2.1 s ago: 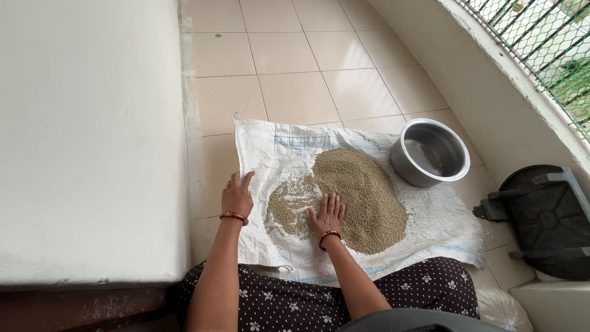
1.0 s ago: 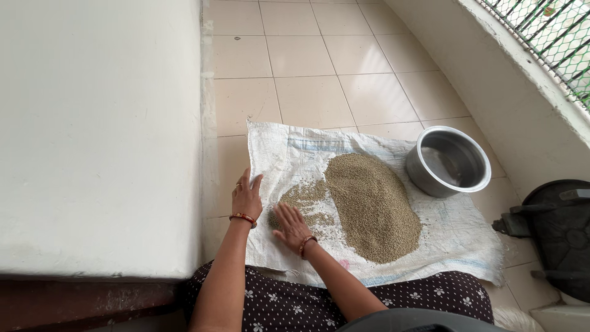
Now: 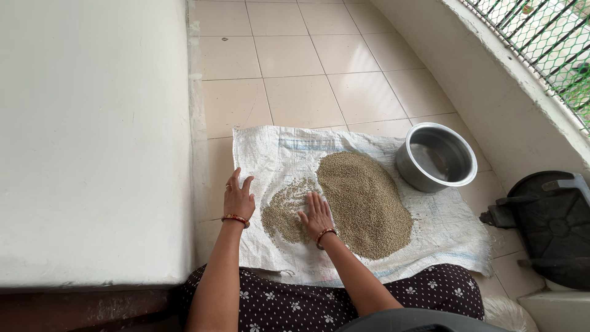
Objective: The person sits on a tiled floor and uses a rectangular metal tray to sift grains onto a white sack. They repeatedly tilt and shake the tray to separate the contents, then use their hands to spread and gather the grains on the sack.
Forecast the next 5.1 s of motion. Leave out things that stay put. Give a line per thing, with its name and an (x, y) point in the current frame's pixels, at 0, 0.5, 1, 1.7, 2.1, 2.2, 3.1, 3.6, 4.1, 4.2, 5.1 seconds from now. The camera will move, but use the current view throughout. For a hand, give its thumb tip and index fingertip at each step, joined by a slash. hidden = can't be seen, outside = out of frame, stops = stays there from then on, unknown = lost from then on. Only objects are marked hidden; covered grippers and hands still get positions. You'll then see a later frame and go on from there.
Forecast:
left hand: (251, 196)/(251, 177) (259, 197)/(251, 182) (333, 231)/(331, 227) (264, 223)/(262, 210) (260, 216)/(264, 215) (262, 216)/(266, 215) (297, 233)/(300, 214) (289, 229)/(293, 216) (337, 254)/(333, 223) (332, 247)/(324, 216) (314, 231)/(298, 201)
right hand: (297, 213)/(307, 194) (266, 221)/(273, 200) (298, 179)/(303, 162) (332, 219)/(333, 211) (328, 227)/(328, 224) (328, 227)/(327, 224) (339, 224)/(339, 214) (341, 223)/(338, 214) (351, 220)/(352, 209) (350, 221)/(351, 209) (339, 226)/(343, 207)

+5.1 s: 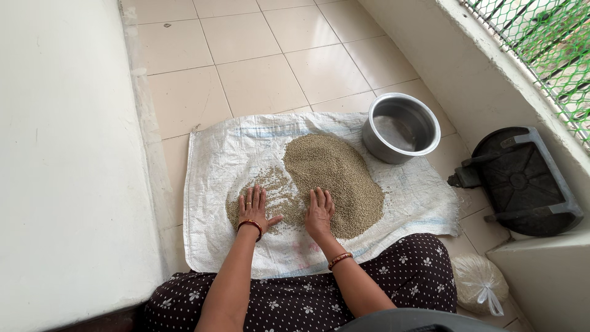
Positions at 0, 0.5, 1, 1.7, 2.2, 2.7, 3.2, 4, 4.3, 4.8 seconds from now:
left hand: (283, 217)/(264, 188) (283, 233)/(264, 188) (273, 233)/(257, 186) (270, 238)/(258, 188) (271, 238)/(258, 188) (270, 238)/(257, 188) (275, 228)/(262, 187) (298, 209)/(290, 187) (282, 197)/(266, 177) (302, 203)/(292, 179)
right hand: (308, 208)/(310, 188) (304, 204)/(307, 187) (274, 228)/(282, 207) (285, 210)/(293, 191) (305, 191)/(309, 175) (296, 187)/(298, 174) (281, 213)/(284, 195) (310, 199)/(310, 187) stops

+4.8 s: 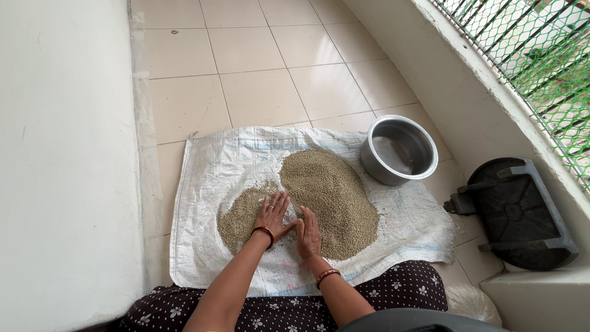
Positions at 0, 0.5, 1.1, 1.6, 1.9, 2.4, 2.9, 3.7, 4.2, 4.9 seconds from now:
left hand: (295, 222)/(287, 197) (262, 210)/(242, 190) (243, 210)/(233, 193) (245, 209)/(235, 194) (247, 209)/(235, 194) (248, 209)/(235, 194) (249, 207)/(236, 192) (245, 209)/(236, 194) stops
right hand: (300, 220)/(302, 207) (298, 220)/(300, 207) (256, 240)/(258, 222) (276, 218)/(275, 210) (280, 210)/(284, 210) (360, 195)/(361, 195) (299, 199)/(295, 187) (285, 215)/(280, 203) (292, 196)/(284, 179) (263, 208)/(262, 193)

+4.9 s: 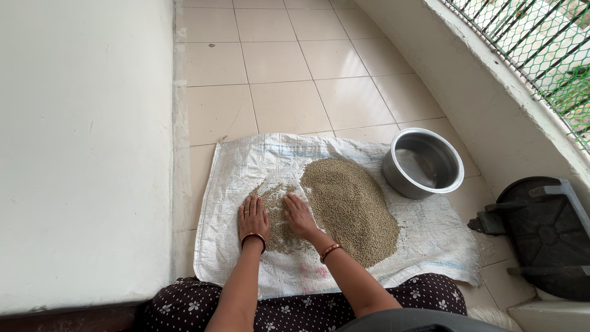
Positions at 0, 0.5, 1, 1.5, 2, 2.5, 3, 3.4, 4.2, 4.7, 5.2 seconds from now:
left hand: (266, 210)/(259, 196) (273, 213)/(264, 197) (321, 250)/(310, 225) (312, 247)/(300, 225) (294, 234)/(298, 234) (310, 248)/(314, 243) (310, 258)/(307, 241) (312, 257)/(297, 232) (337, 270)/(324, 241) (336, 275)/(327, 245) (339, 280)/(330, 248)
right hand: (285, 211)/(285, 196) (322, 240)/(322, 222) (340, 247)/(340, 229) (342, 241)/(342, 235) (345, 240)/(346, 234) (348, 237)/(351, 228) (347, 236)/(351, 226) (348, 237)/(351, 228) (346, 240)/(348, 230) stops

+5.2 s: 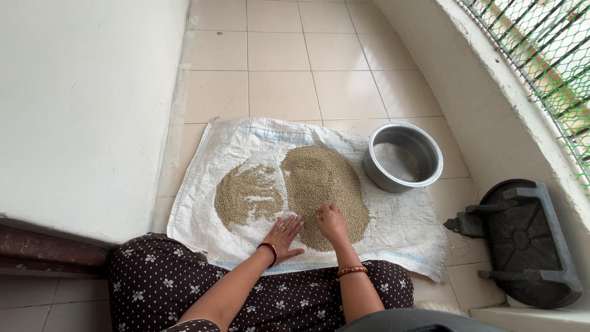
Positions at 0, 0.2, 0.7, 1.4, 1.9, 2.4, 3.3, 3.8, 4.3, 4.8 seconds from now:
left hand: (304, 250)/(302, 221) (298, 227)/(291, 202) (258, 212)/(251, 194) (276, 226)/(278, 209) (259, 210)/(259, 209) (264, 219)/(266, 216) (257, 207)/(244, 188) (262, 221)/(260, 220) (261, 219)/(262, 219) (284, 212)/(282, 211)
right hand: (318, 216)/(322, 210) (319, 215)/(323, 205) (313, 216)/(315, 206) (303, 218)/(304, 212) (302, 218)/(303, 213) (301, 219)/(303, 214) (299, 222)/(302, 217) (299, 222)/(302, 216) (299, 221)/(301, 216) (290, 218)/(288, 212)

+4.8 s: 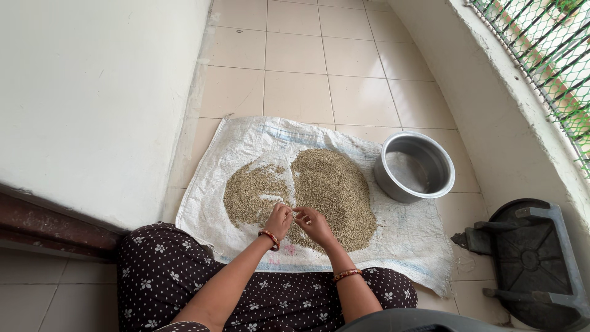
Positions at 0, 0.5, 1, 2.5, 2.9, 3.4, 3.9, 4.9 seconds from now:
left hand: (292, 214)/(289, 213) (309, 233)/(304, 211) (281, 206)/(265, 184) (303, 238)/(301, 216) (270, 215)/(263, 194) (263, 211)/(262, 195) (263, 212)/(262, 195) (258, 249)/(254, 238)
right hand: (297, 220)/(296, 214) (371, 213)/(373, 216) (391, 219)/(400, 215) (322, 219)/(325, 219) (308, 223)/(312, 219) (296, 215)/(296, 208) (299, 219)/(297, 210) (283, 221)/(293, 206)

